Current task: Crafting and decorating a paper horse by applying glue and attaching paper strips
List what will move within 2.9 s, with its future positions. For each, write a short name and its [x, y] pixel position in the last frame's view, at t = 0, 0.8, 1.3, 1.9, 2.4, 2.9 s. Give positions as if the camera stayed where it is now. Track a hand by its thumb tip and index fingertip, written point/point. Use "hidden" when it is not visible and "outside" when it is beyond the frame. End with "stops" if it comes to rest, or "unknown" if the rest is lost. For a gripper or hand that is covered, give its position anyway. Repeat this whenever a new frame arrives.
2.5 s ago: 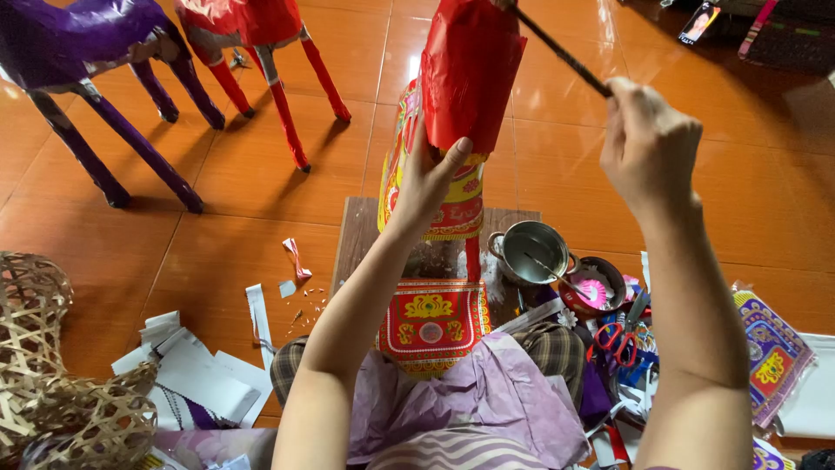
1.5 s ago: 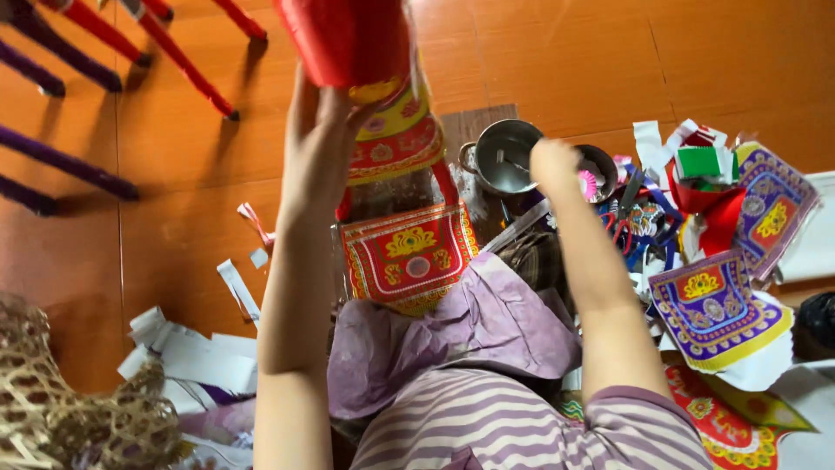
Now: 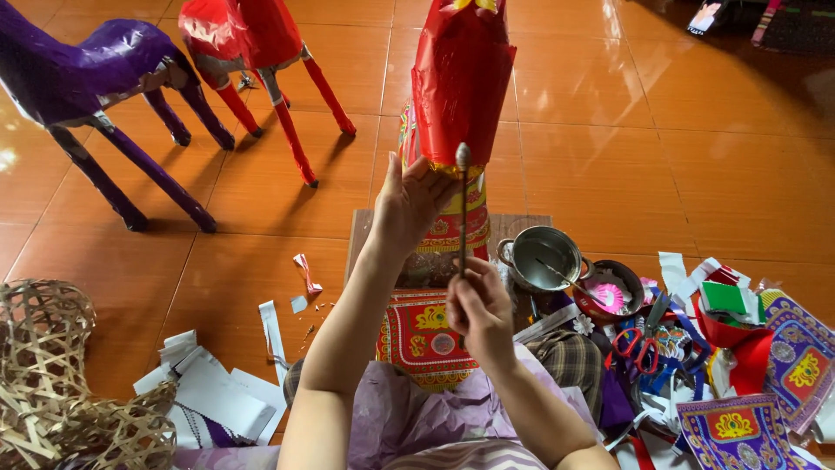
thin wooden glue brush: [463, 219] [481, 215] [471, 203] [487, 156] [482, 156] [544, 260]
left hand: [388, 155]/[439, 148] [383, 151]/[434, 144] [377, 148]/[430, 143] [359, 147]/[408, 138] [354, 152]/[399, 143] [449, 175]/[480, 175]
right hand: [458, 284]/[452, 261] [476, 266]/[468, 243] [464, 249]/[459, 230] [483, 197]/[484, 182] [490, 202]/[489, 192] [545, 291]/[544, 282]

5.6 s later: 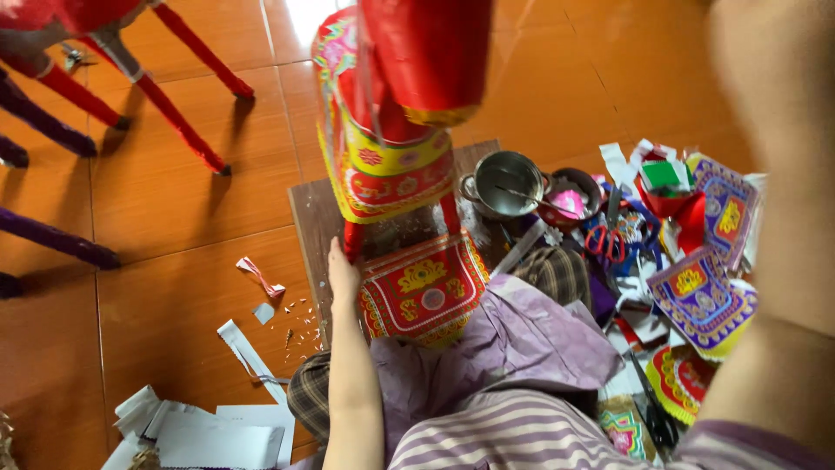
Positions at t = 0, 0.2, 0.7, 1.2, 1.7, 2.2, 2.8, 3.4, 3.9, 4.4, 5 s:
blue scalloped paper strip: hidden hidden hidden [631, 218] [640, 220] [502, 269] [357, 287] [419, 220] [417, 133] [420, 128] [396, 132]
left hand: [360, 257]/[334, 236] [338, 256]/[322, 241] [327, 300]/[319, 289] [308, 306]/[299, 303] [309, 303]/[306, 300] [435, 295]/[438, 271] [257, 301]/[249, 298] [244, 266]/[250, 260] [143, 179]/[169, 165] [187, 155]/[208, 153] [309, 67]/[309, 66]
right hand: [657, 44]/[636, 14] [554, 203]/[544, 180] [542, 211]/[540, 201] [623, 245]/[630, 230] [643, 225]/[646, 221] [455, 298]/[449, 280] [504, 276]/[497, 265] [617, 171]/[621, 171] [658, 85]/[663, 89] [644, 84]/[646, 87] [493, 50]/[493, 49]

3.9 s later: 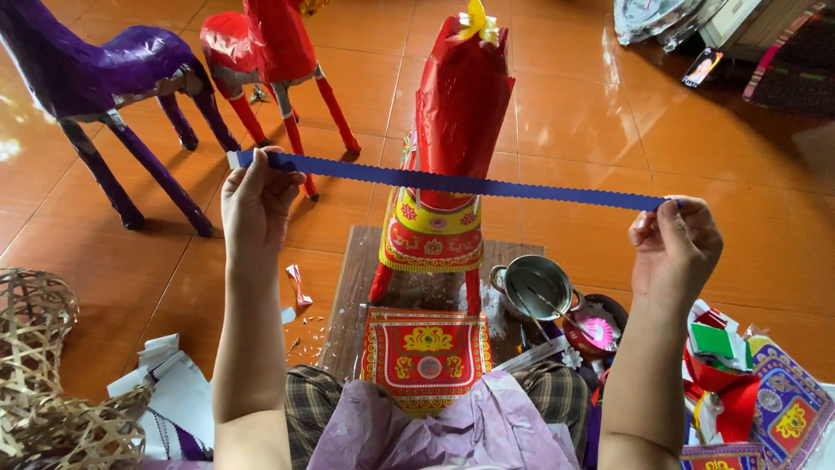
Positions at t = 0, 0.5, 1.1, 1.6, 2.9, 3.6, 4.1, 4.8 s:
blue scalloped paper strip: [450, 184] [458, 185] [447, 190] [432, 187] [430, 165] [442, 168] [444, 160] hidden
left hand: [254, 154]/[273, 152] [287, 154]/[301, 157] [397, 125]/[398, 125] [417, 126]/[411, 125] [403, 136]/[425, 128] [414, 113]/[432, 129] [317, 167]/[342, 171] [185, 358]/[183, 353]
right hand: [666, 204]/[670, 209] [658, 202]/[660, 205] [543, 148]/[543, 147] [482, 126]/[483, 129] [494, 127]/[476, 108] [500, 119]/[475, 107] [507, 201]/[490, 196] [498, 328]/[490, 320]

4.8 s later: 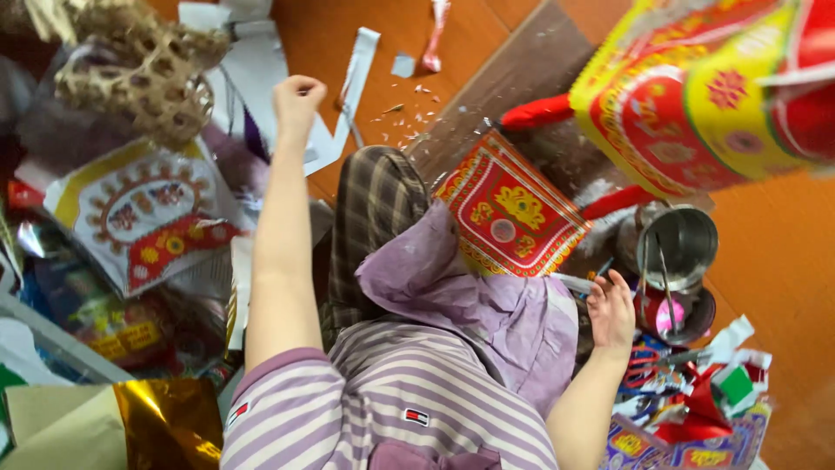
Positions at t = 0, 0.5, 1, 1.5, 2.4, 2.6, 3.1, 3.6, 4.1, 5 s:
bunch of thin white paper strips: hidden hidden hidden [612, 428] [612, 428] [612, 428] [638, 437] [601, 400] [566, 356] [596, 332]
left hand: [321, 91]/[321, 84] [346, 106]/[351, 100] [556, 204]/[568, 202] [560, 392]/[564, 385] [559, 387]/[563, 388] [557, 388]/[562, 389] [567, 395]/[589, 399] [620, 416]/[645, 430] [631, 355]/[627, 340] [628, 349]/[630, 317]
right hand: [616, 285]/[614, 270] [618, 294]/[613, 280] [634, 334]/[641, 334] [606, 412]/[607, 410] outside [599, 451]/[608, 451] [650, 463]/[655, 455] [608, 428]/[612, 427] [515, 398]/[510, 400] [578, 354]/[583, 346]

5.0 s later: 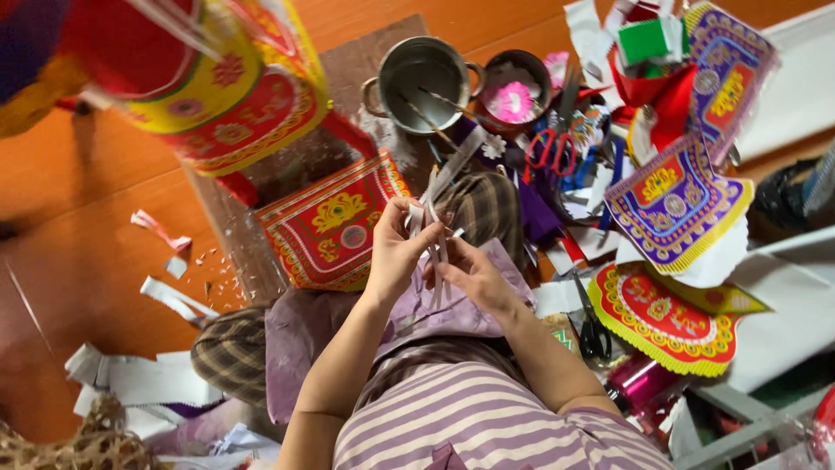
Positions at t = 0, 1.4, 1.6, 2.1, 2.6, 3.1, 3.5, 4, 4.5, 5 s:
bunch of thin white paper strips: [431, 238] [437, 133] [423, 137] [354, 213] [324, 226] [324, 206] [335, 170] [232, 68] [205, 115] [223, 105]
bunch of thin white paper strips: hidden [327, 225] [329, 221] [345, 215] [336, 243] [333, 241] [242, 202] [91, 96] [87, 84] [151, 147]
left hand: [443, 226]/[419, 209] [322, 220]/[331, 216] [321, 218]/[328, 209] [337, 217]/[327, 195] [323, 233]/[318, 213] [321, 236]/[317, 218] [223, 195]/[194, 170] [56, 96]/outside [67, 101]/outside [60, 107]/outside
right hand: [433, 272]/[431, 261] [404, 99]/[400, 97] [404, 102]/[399, 99] [361, 165]/[347, 158] [314, 222]/[298, 235] [309, 200]/[301, 206] [326, 144]/[303, 137] [176, 1]/outside [126, 15]/outside [140, 17]/outside

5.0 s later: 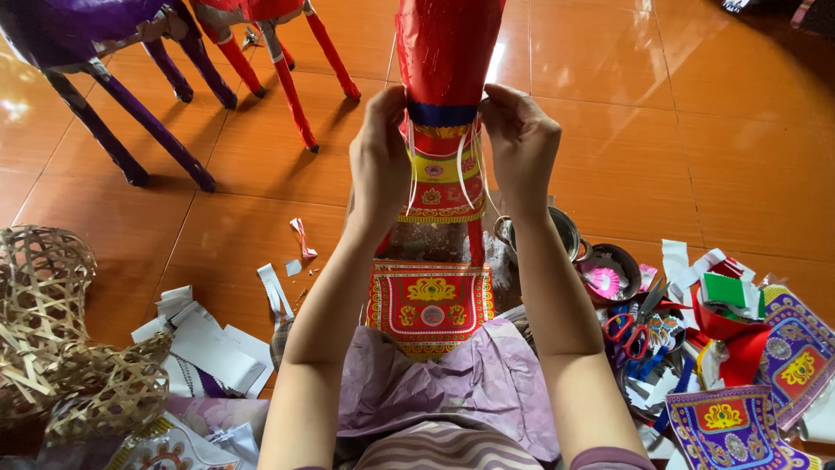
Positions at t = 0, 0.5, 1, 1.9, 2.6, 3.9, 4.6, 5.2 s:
left hand: [402, 122]/[403, 90] [394, 123]/[396, 84] [402, 126]/[405, 87] [400, 125]/[397, 87] [394, 131]/[382, 99] [434, 268]/[442, 267] [429, 265]/[435, 265] [478, 284]/[483, 275]
right hand: [479, 107]/[486, 86] [484, 130]/[480, 121] [478, 128]/[471, 102] [483, 123]/[476, 107] [496, 172]/[490, 162] [637, 251]/[631, 254] [613, 263]/[615, 266] [577, 271]/[576, 266]

